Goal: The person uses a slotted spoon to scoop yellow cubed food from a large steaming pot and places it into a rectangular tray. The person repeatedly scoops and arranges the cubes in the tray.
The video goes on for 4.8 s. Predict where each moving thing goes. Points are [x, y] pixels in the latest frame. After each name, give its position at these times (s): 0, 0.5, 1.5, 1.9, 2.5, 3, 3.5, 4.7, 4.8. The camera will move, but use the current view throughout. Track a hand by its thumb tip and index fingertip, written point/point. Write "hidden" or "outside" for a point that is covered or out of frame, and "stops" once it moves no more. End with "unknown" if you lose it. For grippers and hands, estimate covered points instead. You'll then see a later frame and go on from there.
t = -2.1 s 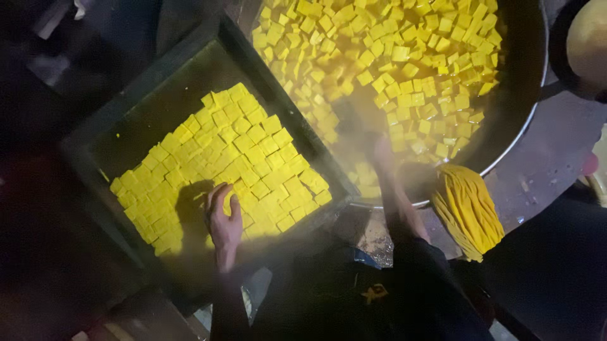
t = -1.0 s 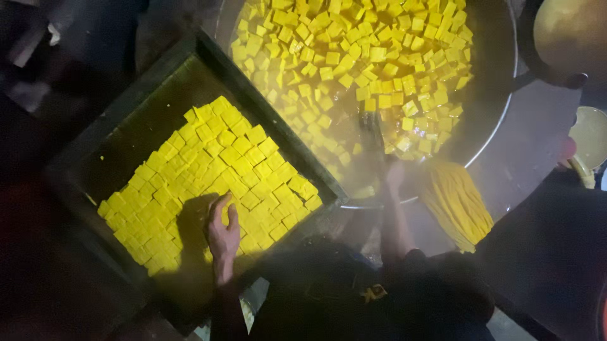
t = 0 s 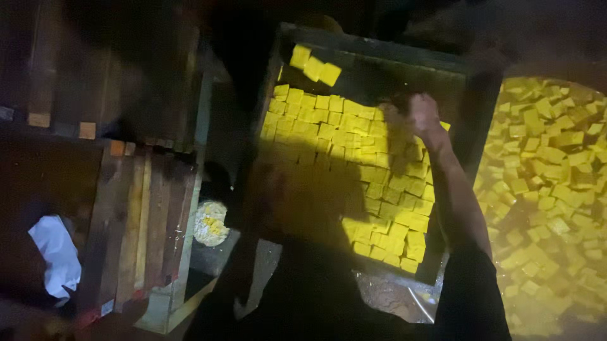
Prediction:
dark slotted spoon: [372, 85] [450, 92] [503, 245] [487, 259] [495, 243] [521, 241] [480, 133] [523, 269] [497, 279]
scoopful of yellow cubes: [316, 65] [318, 77] [304, 83] [304, 83] [304, 83] [304, 83] [304, 83] hidden hidden
scoopful of yellow cubes: hidden hidden hidden hidden [510, 232] [491, 179] [465, 107] [350, 88] [350, 88]
left hand: [284, 157]/[282, 147] [313, 69]/[310, 54] [354, 187]/[354, 175] [360, 190]/[360, 179] [364, 192]/[363, 180] [364, 188]/[363, 177] [323, 179]/[321, 169] [367, 128]/[370, 110] [361, 155]/[363, 139]
right hand: [395, 111]/[403, 111] [471, 149]/[480, 149] [481, 265]/[480, 266] [479, 269]/[482, 270] [484, 268]/[473, 275] [510, 270]/[507, 270] [502, 171]/[502, 171] [509, 296]/[497, 309] [483, 310]/[484, 316]

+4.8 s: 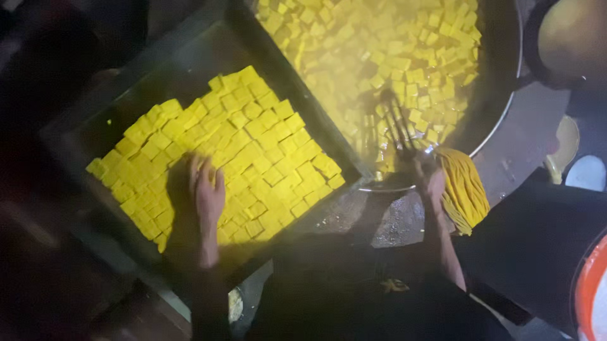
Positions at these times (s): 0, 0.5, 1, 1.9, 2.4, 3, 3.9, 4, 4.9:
dark slotted spoon: [400, 128] [380, 102] [377, 116] [287, 65] [256, 53] [401, 142] [331, 63] [307, 55] [406, 139]
scoopful of yellow cubes: hidden hidden [371, 97] [243, 56] [193, 102] [193, 102] [193, 102] [193, 102] hidden
scoopful of yellow cubes: hidden hidden hidden hidden hidden hidden [298, 36] [262, 36] [237, 85]
left hand: [213, 167]/[201, 154] [225, 201]/[216, 194] [229, 201]/[221, 194] [218, 205]/[209, 199] [183, 172]/[175, 165] [226, 160]/[217, 151] [212, 194]/[203, 186] [206, 190]/[195, 182] [257, 97]/[234, 79]
right hand: [414, 157]/[421, 158] [394, 117]/[403, 114] [390, 148]/[391, 150] [326, 75]/[330, 73] [260, 59]/[262, 48] [419, 169]/[428, 169] [362, 93]/[369, 91] [351, 78]/[356, 74] [417, 178]/[424, 180]

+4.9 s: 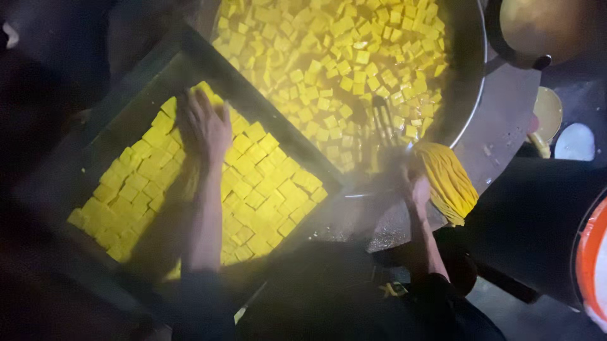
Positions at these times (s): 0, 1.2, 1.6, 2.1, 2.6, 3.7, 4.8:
dark slotted spoon: [387, 128] [357, 106] [244, 82] [132, 143] [284, 112] [346, 106] [344, 107]
scoopful of yellow cubes: [201, 95] [186, 99] hidden hidden hidden hidden hidden
scoopful of yellow cubes: hidden hidden [191, 75] [52, 219] [81, 201] [63, 203] [63, 203]
left hand: [226, 105]/[200, 89] [230, 201]/[216, 193] [213, 215]/[198, 210] [127, 262]/[110, 265] [100, 187]/[83, 185] [198, 227]/[187, 221] [208, 221]/[199, 214]
right hand: [402, 166]/[410, 167] [365, 129]/[372, 132] [287, 100]/[293, 98] [159, 138]/[166, 134] [297, 121]/[298, 114] [347, 129]/[354, 132] [354, 126]/[358, 127]

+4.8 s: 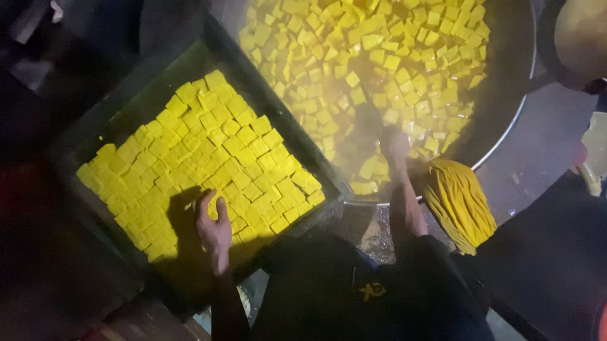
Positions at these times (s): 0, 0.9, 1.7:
dark slotted spoon: [372, 109] [364, 122] [299, 76]
scoopful of yellow cubes: hidden [357, 102] [277, 66]
right hand: [380, 129]/[384, 131] [383, 150]/[386, 152] [339, 96]/[343, 91]

